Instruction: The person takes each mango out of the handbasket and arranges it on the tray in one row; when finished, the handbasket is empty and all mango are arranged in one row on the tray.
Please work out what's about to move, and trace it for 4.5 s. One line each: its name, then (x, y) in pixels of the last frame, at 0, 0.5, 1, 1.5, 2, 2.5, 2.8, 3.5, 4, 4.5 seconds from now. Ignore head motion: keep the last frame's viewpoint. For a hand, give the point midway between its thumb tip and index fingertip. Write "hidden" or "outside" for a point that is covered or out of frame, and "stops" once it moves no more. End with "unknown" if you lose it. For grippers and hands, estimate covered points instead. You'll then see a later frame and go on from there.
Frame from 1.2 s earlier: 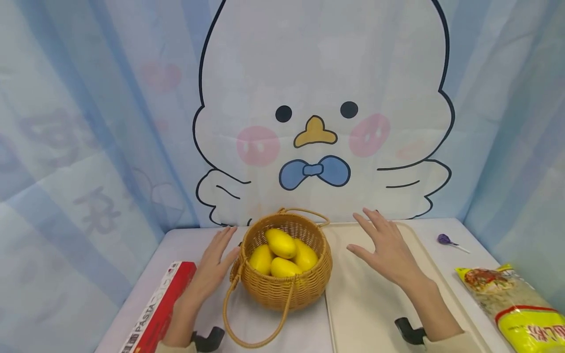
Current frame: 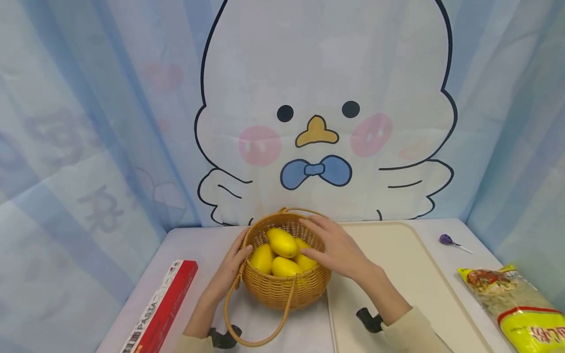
yellow mango: (282, 242) (282, 242) (282, 242) (281, 242) (281, 245) (282, 246) (283, 244) (292, 232) (316, 216) (342, 215)
right hand: (302, 235) (286, 235) (276, 238) (274, 245) (277, 245) (278, 243) (280, 241) (295, 229) (320, 215) (346, 214)

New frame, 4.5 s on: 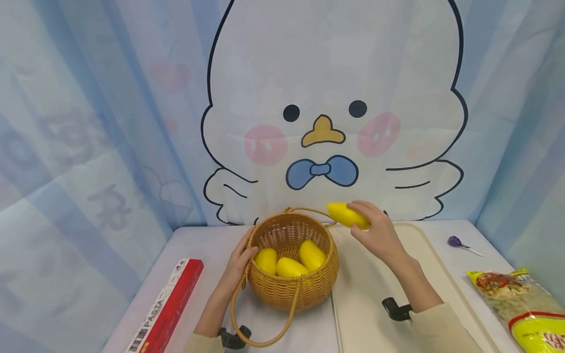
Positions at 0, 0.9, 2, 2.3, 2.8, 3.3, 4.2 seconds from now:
yellow mango: (348, 216) (351, 234) (346, 241) (344, 241) stops
right hand: (352, 215) (353, 232) (348, 238) (350, 238) (351, 229) (334, 227) (294, 237)

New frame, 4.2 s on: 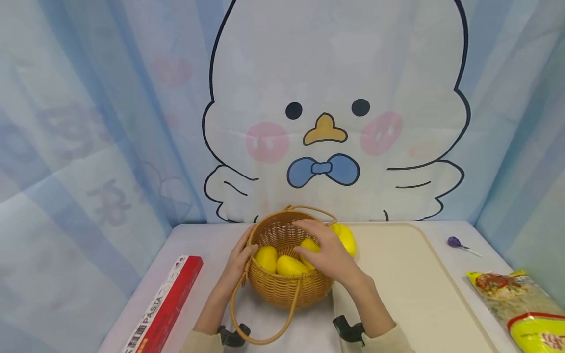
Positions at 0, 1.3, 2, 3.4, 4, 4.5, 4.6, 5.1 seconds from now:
yellow mango: (291, 267) (286, 265) (285, 266) (283, 242) (304, 225) (331, 218) (337, 216) (359, 220)
right hand: (295, 236) (285, 263) (286, 264) (281, 237) (306, 218) (337, 208) (343, 206) (363, 209)

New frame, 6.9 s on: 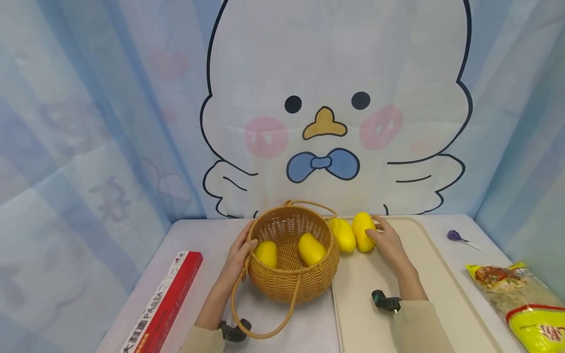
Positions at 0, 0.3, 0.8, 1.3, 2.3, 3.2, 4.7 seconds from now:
right hand: (371, 222) (372, 221) (376, 218) (377, 209) (333, 213) (301, 229) (295, 246)

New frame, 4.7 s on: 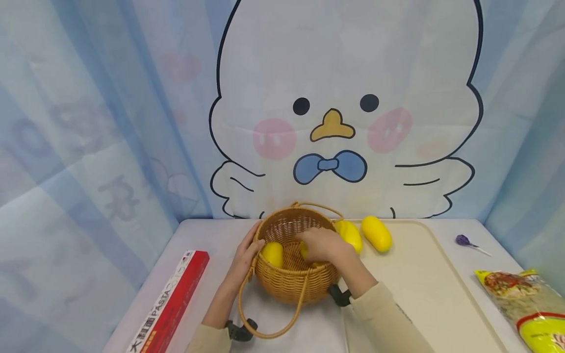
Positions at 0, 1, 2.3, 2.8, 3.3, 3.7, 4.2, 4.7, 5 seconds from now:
yellow mango: (309, 252) (301, 264) (290, 240) (301, 223) (329, 210) (348, 208) (366, 208) (384, 210) (395, 212)
right hand: (302, 247) (306, 258) (293, 238) (301, 222) (327, 209) (347, 206) (366, 206) (385, 208) (397, 210)

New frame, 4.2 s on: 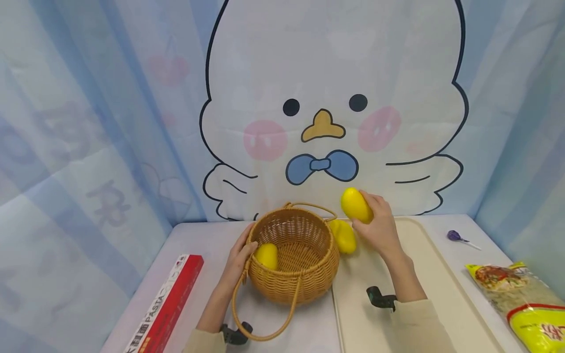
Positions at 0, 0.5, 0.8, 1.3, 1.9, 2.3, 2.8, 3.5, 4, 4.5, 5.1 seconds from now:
yellow mango: (357, 207) (374, 208) (385, 209) (392, 217) (390, 226) (391, 229) stops
right hand: (358, 205) (377, 207) (389, 208) (395, 217) (393, 223) (393, 224) (394, 223) (390, 213) (368, 212) (342, 214) (307, 227)

